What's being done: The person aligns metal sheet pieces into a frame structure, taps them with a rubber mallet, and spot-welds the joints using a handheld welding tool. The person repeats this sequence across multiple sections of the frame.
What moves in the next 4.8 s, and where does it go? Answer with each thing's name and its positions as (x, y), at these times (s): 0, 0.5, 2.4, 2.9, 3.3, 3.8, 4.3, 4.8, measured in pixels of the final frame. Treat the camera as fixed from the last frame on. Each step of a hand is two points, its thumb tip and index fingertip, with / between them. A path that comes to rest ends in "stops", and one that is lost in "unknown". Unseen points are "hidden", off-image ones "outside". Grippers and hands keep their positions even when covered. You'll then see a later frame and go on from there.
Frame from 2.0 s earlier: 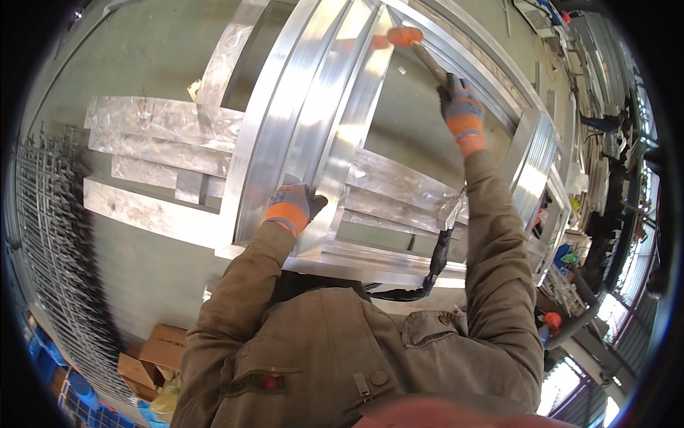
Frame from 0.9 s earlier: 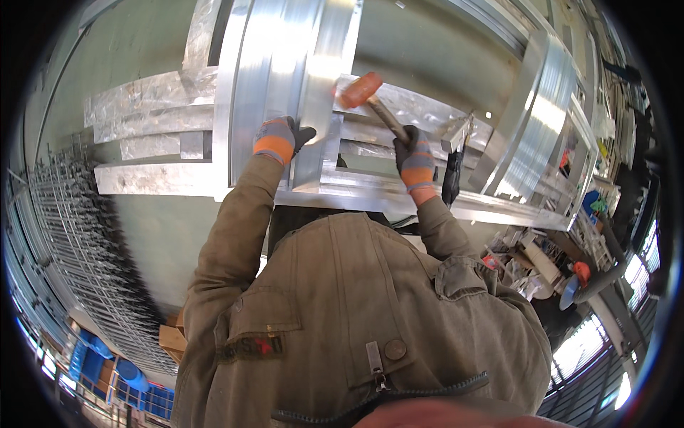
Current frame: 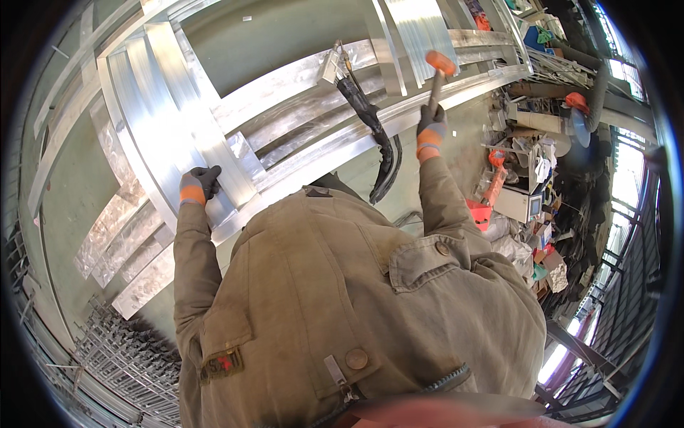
orange rubber mallet: (438, 80) (463, 104) (461, 63) (461, 66) (461, 66) hidden hidden hidden
handheld welding gun: (333, 66) (333, 66) (333, 66) (333, 66) (336, 69) (358, 62) (279, 126) (246, 160)
left hand: (219, 167)/(214, 174) (209, 171)/(205, 182) (208, 181)/(197, 204) (216, 169)/(211, 184) (223, 167)/(218, 181) (228, 168)/(222, 185) (229, 170)/(223, 185) (222, 169)/(219, 182)
right hand: (423, 105)/(429, 105) (448, 112)/(450, 116) (475, 89)/(478, 89) (349, 104)/(355, 84) (342, 95)/(352, 72) (364, 83)/(362, 79) (317, 132)/(295, 118) (283, 163)/(271, 159)

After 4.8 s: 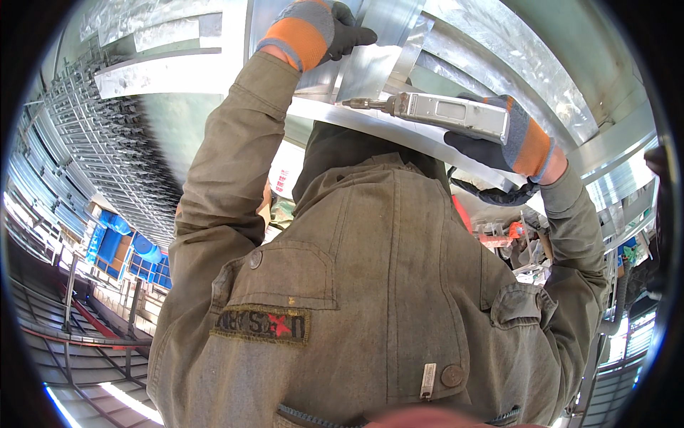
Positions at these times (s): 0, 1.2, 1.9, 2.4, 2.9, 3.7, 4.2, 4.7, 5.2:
handheld welding gun: (438, 110) (434, 111) (436, 111) (438, 111) (444, 112) (450, 115) (469, 121) (552, 186) (525, 242)
left hand: (371, 36)/(350, 44) (369, 35)/(348, 43) (355, 7)/(358, 1) (360, 35)/(362, 27) (363, 37)/(334, 44) (363, 36)/(337, 41) (368, 32)/(337, 43) (370, 26)/(337, 10) (573, 152)/(567, 121)
right hand: (454, 145)/(447, 120) (448, 143)/(441, 122) (457, 147)/(443, 113) (455, 144)/(447, 122) (460, 145)/(452, 124) (472, 144)/(464, 124) (482, 150)/(480, 127) (525, 185)/(536, 178) (500, 224)/(503, 227)

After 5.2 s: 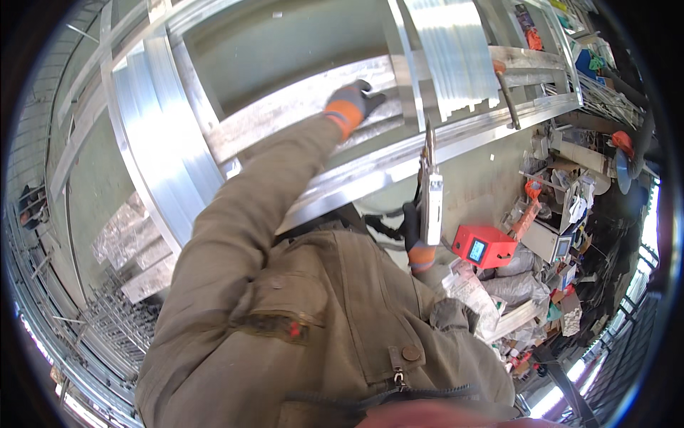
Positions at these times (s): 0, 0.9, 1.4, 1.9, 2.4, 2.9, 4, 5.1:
handheld welding gun: (431, 195) (410, 161) (376, 101) (375, 95) (371, 97) (366, 102) stops
long aluminum slat: (402, 59) (248, 59) (186, 126) (198, 116) (199, 117) (205, 117) (219, 160) (222, 164)
left hand: (383, 100)/(363, 91) (249, 132)/(253, 127) (219, 193)/(215, 190) (232, 184)/(228, 180) (238, 181)/(233, 178) (241, 179)/(235, 176) (239, 181)/(237, 190) (242, 184)/(239, 194)
right hand: (405, 210)/(411, 208) (391, 181)/(399, 179) (362, 117)/(380, 103) (367, 110)/(385, 100) (367, 124)/(386, 105) (342, 153)/(358, 129) (260, 193)/(266, 188) (259, 206)/(270, 195)

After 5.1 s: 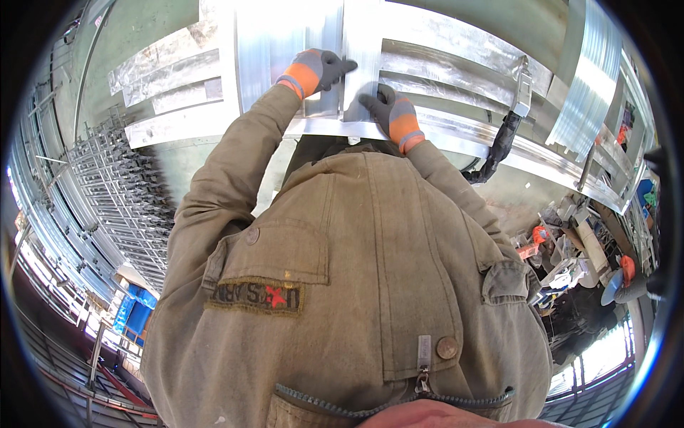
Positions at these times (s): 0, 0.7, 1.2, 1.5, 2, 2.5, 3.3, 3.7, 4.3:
orange rubber mallet: (590, 160) (590, 160) (590, 160) (590, 160) (590, 160) (590, 160) (587, 147) (594, 155) outside
long aluminum slat: (363, 37) (366, 41) (366, 47) (366, 49) (368, 12) outside outside outside outside
left hand: (357, 69)/(340, 77) (353, 80)/(340, 88) (354, 83)/(339, 91) (354, 82)/(340, 92) (357, 79)/(338, 86) (352, 71)/(336, 82) (344, 67)/(322, 81) (345, 68)/(322, 82) (357, 68)/(335, 83)
right hand: (361, 100)/(370, 95) (356, 106)/(368, 98) (357, 107)/(373, 98) (358, 107)/(373, 100) (357, 106)/(372, 99) (362, 99)/(374, 92) (579, 162)/(583, 167) (581, 163)/(577, 171) unknown

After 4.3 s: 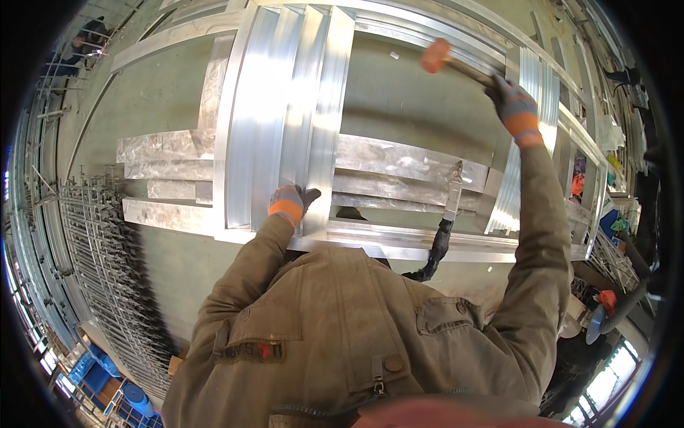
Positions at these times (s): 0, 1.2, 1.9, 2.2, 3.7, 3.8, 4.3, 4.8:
orange rubber mallet: (454, 64) (383, 23) (330, 35) (355, 36) (379, 30) (379, 29) (392, 33) (377, 143)
long aluminum slat: (329, 112) (333, 113) (331, 118) (332, 123) (332, 123) (333, 123) (333, 121) (329, 134)
right hand: (493, 90)/(497, 78) (419, 17)/(423, 16) (352, 47)/(361, 50) (376, 46)/(388, 46) (415, 30)/(416, 32) (417, 28)/(418, 30) (402, 43)/(409, 44) (385, 177)/(380, 179)

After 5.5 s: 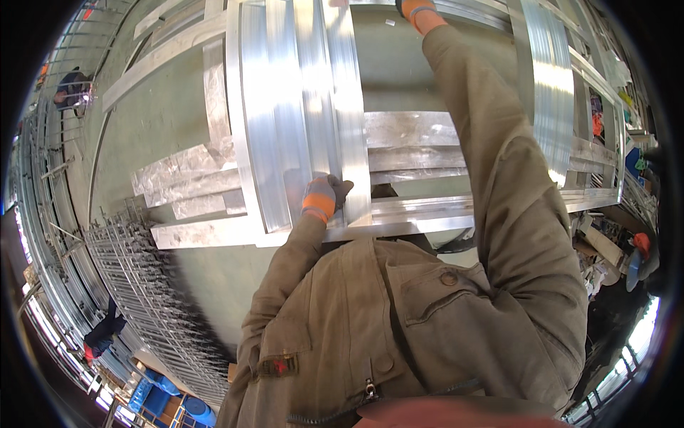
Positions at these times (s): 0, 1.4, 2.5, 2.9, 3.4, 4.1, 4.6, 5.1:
orange rubber mallet: hidden (399, 151) (452, 160) stops
handheld welding gun: (491, 159) (491, 159) (491, 159) (503, 158) (493, 170) (402, 194) stops
long aluminum slat: (348, 102) (356, 158) (349, 136) (352, 158) (350, 168) (351, 163) stops
left hand: (348, 183)/(337, 195) (349, 184)/(342, 196) (348, 180)/(338, 192) (349, 180)/(338, 194) (350, 170)/(335, 191) stops
right hand: outside (412, 191)/(409, 188) (479, 194)/(493, 183) (490, 173)/(494, 169) (499, 192)/(495, 180) (417, 207)/(402, 198) stops

